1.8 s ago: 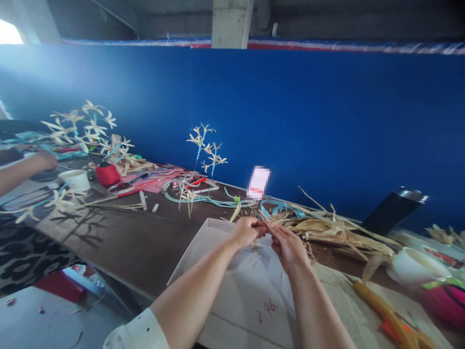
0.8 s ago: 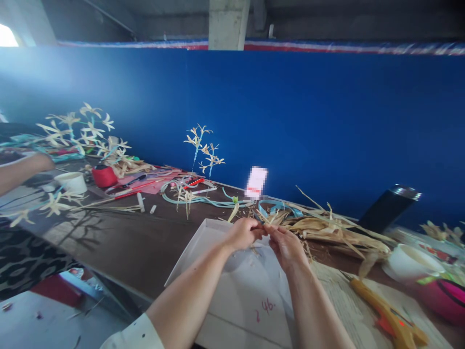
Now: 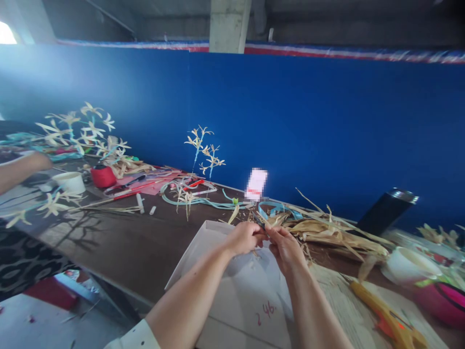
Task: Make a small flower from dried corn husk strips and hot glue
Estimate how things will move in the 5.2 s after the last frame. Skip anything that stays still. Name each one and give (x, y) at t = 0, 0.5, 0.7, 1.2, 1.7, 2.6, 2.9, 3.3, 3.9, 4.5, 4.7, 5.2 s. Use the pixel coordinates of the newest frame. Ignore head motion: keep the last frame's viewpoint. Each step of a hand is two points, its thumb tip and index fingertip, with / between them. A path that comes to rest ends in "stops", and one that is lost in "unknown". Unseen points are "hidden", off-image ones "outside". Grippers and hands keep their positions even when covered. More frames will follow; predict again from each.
left hand: (266, 236)/(265, 241) (265, 234)/(261, 242) (265, 234)/(264, 242) (263, 234)/(263, 240) (260, 236)/(263, 242) (259, 235)/(262, 242) (261, 240)/(265, 245) (260, 238)/(263, 245) (262, 233)/(262, 240) (259, 234)/(262, 240) stops
right hand: (267, 226)/(273, 234) (266, 226)/(270, 231) (266, 226)/(271, 231) (265, 226)/(267, 227) (267, 225)/(274, 234) (272, 223)/(271, 223) (271, 222)/(272, 226) (273, 222)/(279, 231) (269, 227)/(267, 223) (268, 226)/(272, 228) (269, 224)/(270, 222) (271, 225)/(275, 228)

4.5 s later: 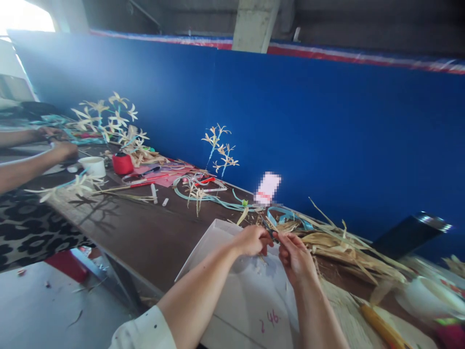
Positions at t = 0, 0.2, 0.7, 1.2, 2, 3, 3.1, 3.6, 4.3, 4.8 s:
left hand: (269, 240)/(271, 247) (269, 242)/(272, 248) (267, 243)/(271, 249) (267, 248)/(269, 254) (267, 245)/(270, 251) (267, 244)/(270, 250) (268, 243)/(271, 250) (270, 246)/(271, 252) (273, 251)/(272, 254) (275, 249)/(270, 248)
right hand: (281, 234)/(284, 236) (282, 233)/(282, 230) (284, 234)/(287, 237) (292, 233)/(296, 234) (292, 233)/(291, 233) (305, 228)/(292, 231) (301, 229)/(288, 227) (290, 232)/(289, 232) (288, 232)/(292, 239) (291, 231)/(293, 238)

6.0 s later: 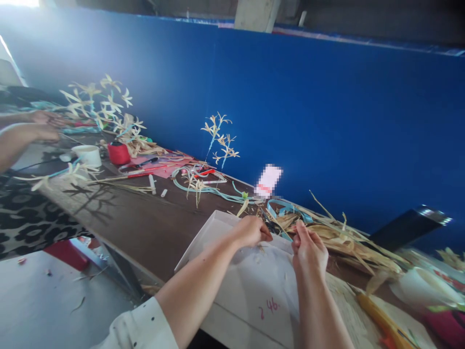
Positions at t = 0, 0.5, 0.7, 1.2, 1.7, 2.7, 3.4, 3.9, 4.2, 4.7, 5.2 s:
small corn husk flower: (294, 224) (292, 224) (293, 223) (290, 228) (286, 226) (282, 221) stops
left hand: (272, 239)/(271, 239) (272, 240)/(266, 237) (274, 241)/(266, 236) (273, 241)/(265, 238) (276, 236)/(266, 232) (280, 230)/(275, 226) (276, 235)/(272, 237) (274, 234)/(274, 238) (276, 235)/(273, 239) (277, 230)/(272, 235) (274, 233)/(271, 235)
right hand: (300, 221)/(301, 231) (298, 221)/(299, 229) (299, 221)/(297, 228) (297, 222)/(295, 231) (305, 221)/(293, 213) (283, 222)/(280, 225) (280, 225)/(277, 225) (280, 225)/(282, 228) (280, 224)/(283, 230) (282, 225)/(278, 219) (282, 225)/(283, 226)

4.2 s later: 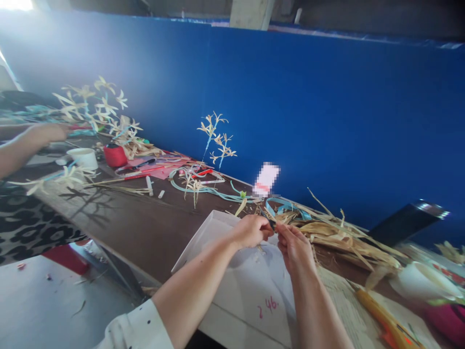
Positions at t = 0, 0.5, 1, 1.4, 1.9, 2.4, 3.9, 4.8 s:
small corn husk flower: (279, 222) (277, 219) (278, 221) (279, 220) (278, 219) (281, 222) (273, 217) (270, 218)
left hand: (274, 234)/(270, 237) (274, 228)/(270, 233) (272, 231)/(269, 234) (273, 232)/(270, 235) (275, 229)/(269, 235) (277, 230)/(273, 234) (270, 218)/(273, 218) (269, 216)/(269, 215)
right hand: (277, 222)/(281, 228) (279, 223)/(276, 217) (279, 223)/(280, 224) (279, 221)/(281, 227) (278, 222)/(277, 221) (285, 221)/(286, 221) (277, 224)/(277, 222) (272, 225)/(271, 223)

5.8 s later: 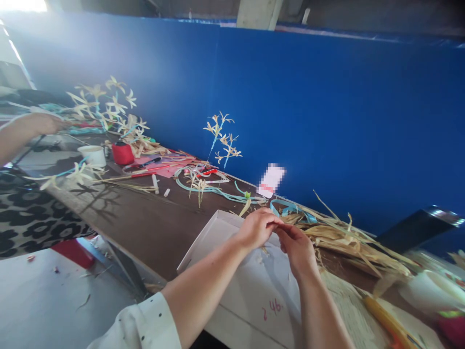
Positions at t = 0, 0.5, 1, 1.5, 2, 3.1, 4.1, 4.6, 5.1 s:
left hand: (276, 223)/(283, 224) (278, 223)/(275, 219) (277, 225)/(278, 225) (279, 227)/(282, 226) (277, 226)/(282, 227) (274, 225)/(274, 225) stops
right hand: (277, 227)/(276, 226) (279, 226)/(278, 223) (284, 224)/(279, 228) (284, 224)/(282, 228) (285, 225)/(285, 229) (275, 228)/(274, 224) (277, 230)/(279, 218) (278, 230)/(279, 218) (279, 227)/(275, 223)

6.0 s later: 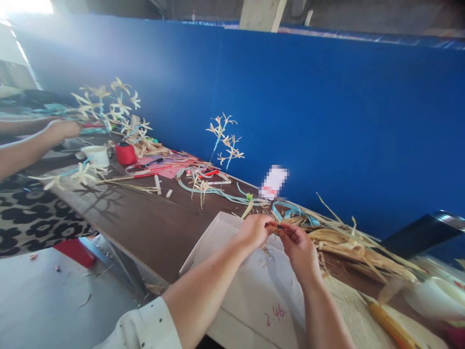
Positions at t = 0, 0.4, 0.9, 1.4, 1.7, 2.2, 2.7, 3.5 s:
right hand: (279, 230)/(281, 225) (280, 228)/(283, 226) (282, 231)/(279, 226) (282, 230)/(281, 231) (281, 230)/(280, 234) (282, 230)/(281, 233) (281, 233)/(280, 238) (283, 229)/(281, 231)

